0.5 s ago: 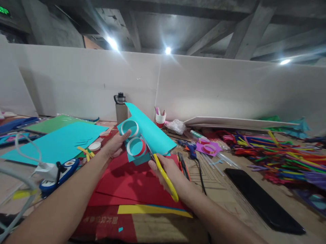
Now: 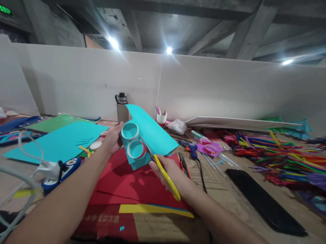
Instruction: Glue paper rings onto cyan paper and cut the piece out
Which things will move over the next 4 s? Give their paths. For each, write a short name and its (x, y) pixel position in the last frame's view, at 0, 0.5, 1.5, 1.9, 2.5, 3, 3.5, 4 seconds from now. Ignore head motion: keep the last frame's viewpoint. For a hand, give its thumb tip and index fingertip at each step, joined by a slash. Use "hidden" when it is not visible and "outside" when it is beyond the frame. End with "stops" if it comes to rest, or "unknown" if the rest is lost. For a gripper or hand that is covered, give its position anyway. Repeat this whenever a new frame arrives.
yellow-handled scissors: (161, 169) (163, 166) (167, 162) (166, 164) (165, 169) (167, 166) (169, 166) (166, 168)
left hand: (125, 122)/(127, 126) (126, 122)/(131, 125) (129, 127)/(132, 128) (129, 128)/(132, 130) (132, 130)/(134, 133) (132, 132)/(133, 135) (130, 134)/(131, 137) (134, 136)/(133, 138)

